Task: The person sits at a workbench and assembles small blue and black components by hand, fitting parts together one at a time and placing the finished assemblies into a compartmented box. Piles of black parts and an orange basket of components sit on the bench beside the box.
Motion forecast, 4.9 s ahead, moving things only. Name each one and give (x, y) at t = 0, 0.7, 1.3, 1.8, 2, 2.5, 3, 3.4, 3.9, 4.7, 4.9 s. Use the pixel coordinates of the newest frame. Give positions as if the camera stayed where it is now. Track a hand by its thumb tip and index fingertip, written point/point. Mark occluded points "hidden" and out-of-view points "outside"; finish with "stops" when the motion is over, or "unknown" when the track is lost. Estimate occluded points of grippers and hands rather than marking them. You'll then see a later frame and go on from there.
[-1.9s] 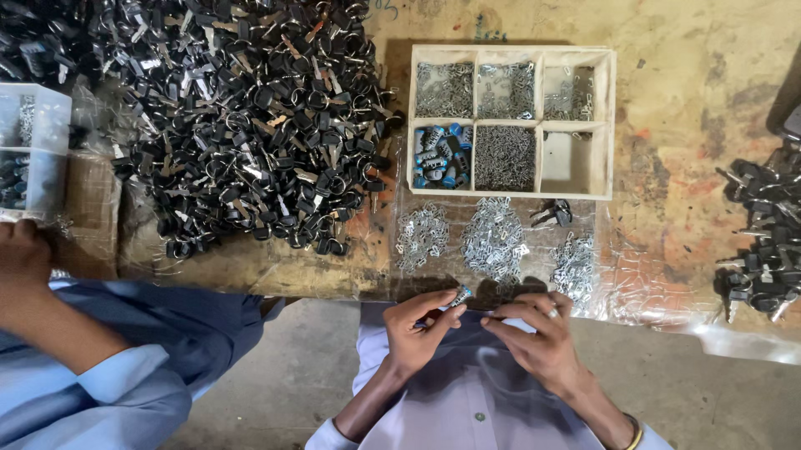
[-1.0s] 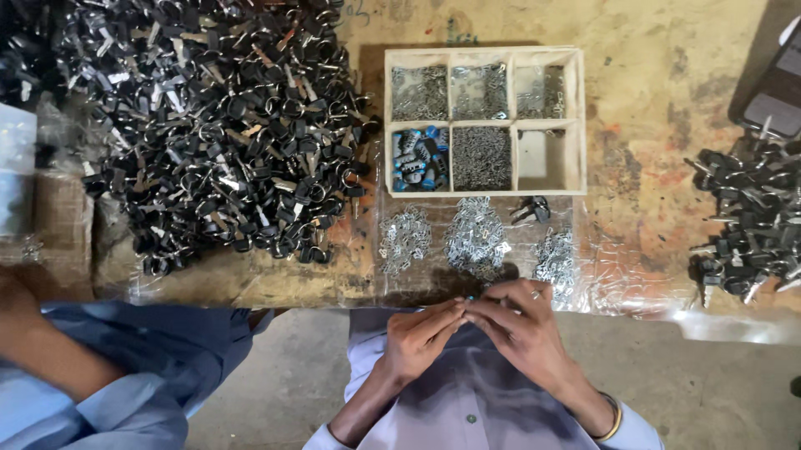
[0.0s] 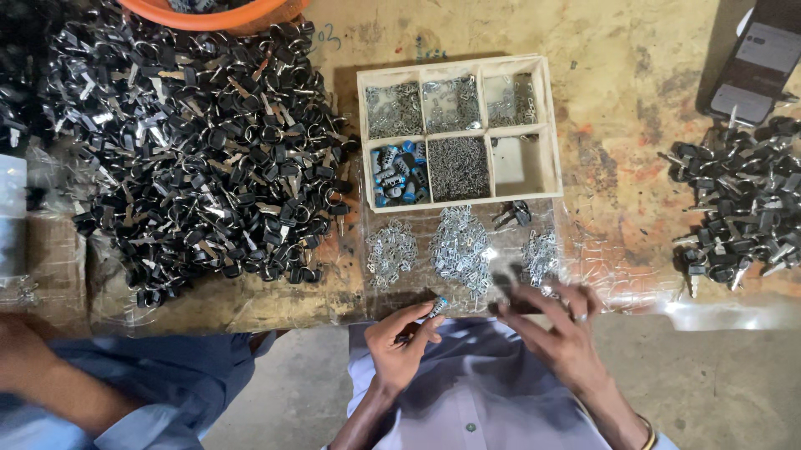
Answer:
blue-tipped lock cylinder: (438, 306) (444, 302) (462, 321) (448, 317) (447, 312) (452, 317) (457, 328) (459, 322) hidden hidden hidden
black-headed keys on a ring: (513, 214) (513, 214) (513, 214) (549, 225) (618, 290) (476, 315) (498, 314) (486, 322) (436, 340) hidden hidden
black-headed keys on a ring: hidden hidden hidden hidden hidden hidden hidden hidden hidden (698, 248) (681, 236)
left hand: (437, 322)/(430, 304) (443, 318)/(436, 302) (458, 337)/(459, 326) (454, 320)/(443, 300) (440, 312)/(443, 301) (453, 320)/(454, 305) (448, 331)/(418, 329) (453, 327)/(422, 330) (470, 351)/(460, 340) (388, 159)/(386, 152) (407, 161)/(402, 154)
right hand: (507, 324)/(501, 312) (461, 315)/(458, 305) (464, 340)/(471, 319) (537, 234)/(537, 217) (639, 290)/(634, 274) (469, 329)/(468, 319) (487, 327)/(484, 319) (481, 341)/(472, 329) (648, 190)/(667, 169) (706, 236)/(711, 229) (670, 233)/(686, 238)

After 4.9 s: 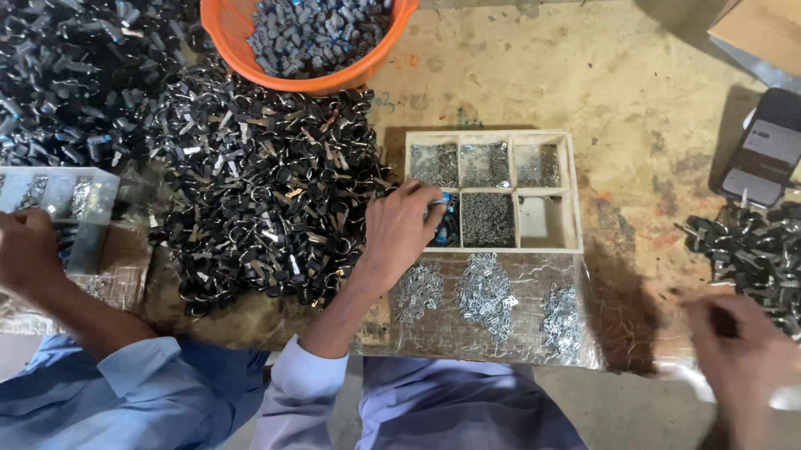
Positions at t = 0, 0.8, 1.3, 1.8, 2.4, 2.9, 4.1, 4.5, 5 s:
blue-tipped lock cylinder: (443, 201) (478, 222) (479, 223) (477, 227) (472, 229) (478, 221) (477, 232) (479, 222) (481, 223)
black-headed keys on a ring: (701, 306) (608, 286) (543, 271) stops
left hand: (438, 209)/(434, 202) (471, 232)/(475, 216) (473, 234)/(474, 215) (472, 238)/(471, 221) (470, 237)/(471, 220) (471, 234)/(470, 218) (475, 240)/(471, 227) (471, 231)/(468, 221) (470, 233)/(470, 220)
right hand: (690, 302)/(707, 310) (510, 240)/(516, 226) (499, 213)/(508, 206) (494, 225)/(484, 216) (485, 229)/(478, 219) (498, 220)/(499, 213) (478, 222)/(480, 216) (500, 228)/(494, 215) (493, 216)/(493, 207)

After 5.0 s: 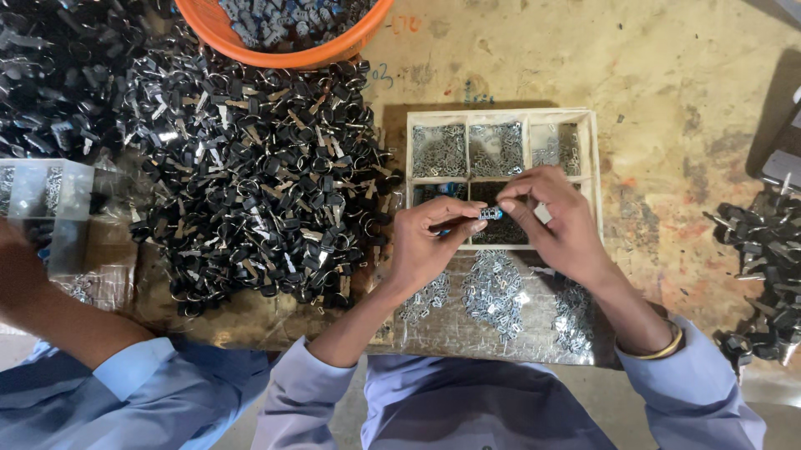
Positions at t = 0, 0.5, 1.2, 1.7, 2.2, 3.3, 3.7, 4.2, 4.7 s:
blue-tipped lock cylinder: (491, 214) (484, 216) (491, 215) (488, 217) (489, 216) (460, 267) (447, 356) (457, 356) (458, 354)
left hand: (479, 224)/(479, 210) (478, 226)/(478, 212) (478, 225)/(479, 212) (479, 225)/(478, 212) (478, 226)/(479, 213) (446, 278)/(443, 264) (444, 367)/(439, 346) (451, 368)/(447, 351) (453, 366)/(449, 349)
right hand: (504, 206)/(504, 197) (496, 214)/(490, 203) (503, 204)/(501, 199) (496, 212)/(488, 205) (504, 214)/(494, 204) (550, 323)/(564, 308) (528, 370)/(548, 341) (525, 369)/(545, 339) (517, 375)/(541, 336)

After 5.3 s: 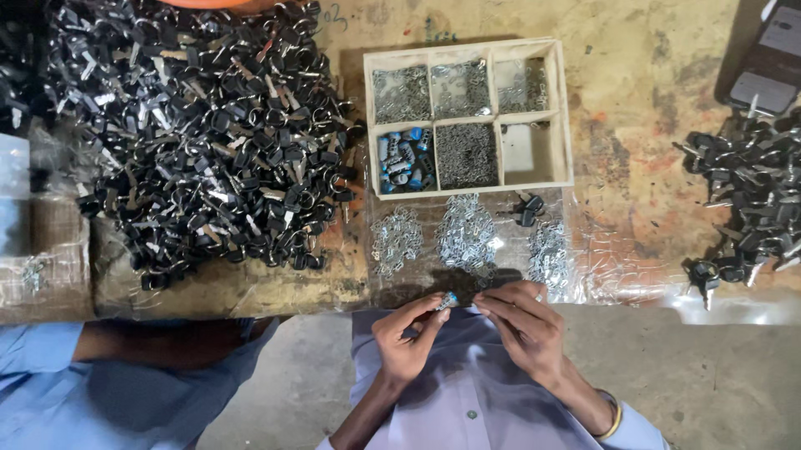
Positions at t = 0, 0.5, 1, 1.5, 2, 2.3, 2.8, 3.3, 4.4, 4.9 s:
blue-tipped lock cylinder: (447, 301) (453, 302) (446, 302) (444, 299) (432, 297) (406, 297) (422, 298) (421, 298) (435, 299) (431, 297)
left hand: (442, 312)/(437, 296) (447, 315)/(448, 305) (441, 316)/(436, 301) (443, 309)/(436, 294) (425, 309)/(420, 295) (406, 310)/(397, 298) (421, 312)/(412, 297) (422, 311)/(412, 296) (426, 312)/(426, 300) (426, 312)/(420, 296)
right hand: (483, 310)/(480, 297) (473, 318)/(472, 305) (488, 319)/(481, 306) (469, 309)/(455, 290) (455, 297)/(445, 281) (432, 292)/(431, 259) (458, 299)/(454, 285) (453, 308)/(458, 280) (449, 316)/(441, 298) (456, 300)/(457, 271)

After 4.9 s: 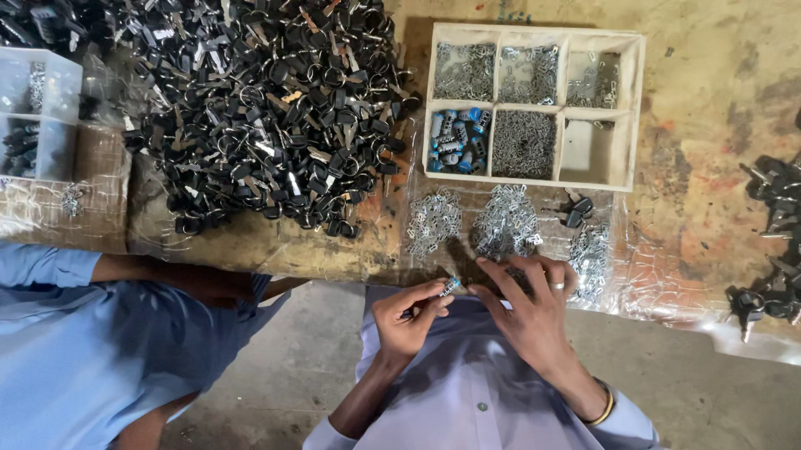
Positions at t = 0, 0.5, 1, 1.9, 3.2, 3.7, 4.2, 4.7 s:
blue-tipped lock cylinder: (451, 286) (468, 290) (488, 307) (468, 288) (439, 278) (447, 280) (447, 281) (455, 282)
left hand: (443, 299)/(440, 283) (461, 303)/(459, 288) (474, 314)/(476, 305) (462, 298)/(459, 281) (430, 293)/(430, 278) (436, 293)/(435, 279) (442, 295)/(437, 278) (449, 294)/(445, 279)
right hand: (477, 292)/(483, 264) (493, 306)/(497, 294) (501, 321)/(505, 306) (491, 302)/(491, 293) (470, 281)/(464, 249) (482, 305)/(475, 291) (478, 307)/(480, 277) (493, 310)/(492, 296)

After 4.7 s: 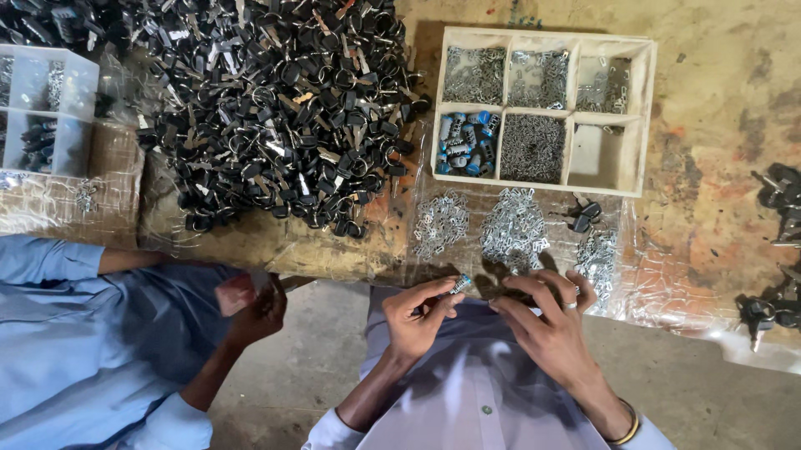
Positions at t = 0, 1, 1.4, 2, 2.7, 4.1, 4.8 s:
blue-tipped lock cylinder: (461, 285) (489, 305) (483, 304) (491, 299) hidden hidden hidden
black-headed keys on a ring: (583, 215) (583, 215) (589, 230) (530, 307) hidden hidden hidden
blue-tipped lock cylinder: hidden hidden hidden hidden hidden (471, 143) (513, 155)
left hand: (453, 297)/(450, 281) (477, 315)/(481, 303) (477, 302)/(483, 292) (478, 297)/(479, 288) (471, 268)/(472, 253) (475, 151)/(486, 123) (507, 169)/(513, 146)
right hand: (498, 314)/(497, 300) (488, 317)/(499, 299) (577, 239)/(595, 229) (507, 306)/(506, 288) (780, 275)/(792, 272) (574, 209)/(578, 198) (537, 163)/(541, 152)

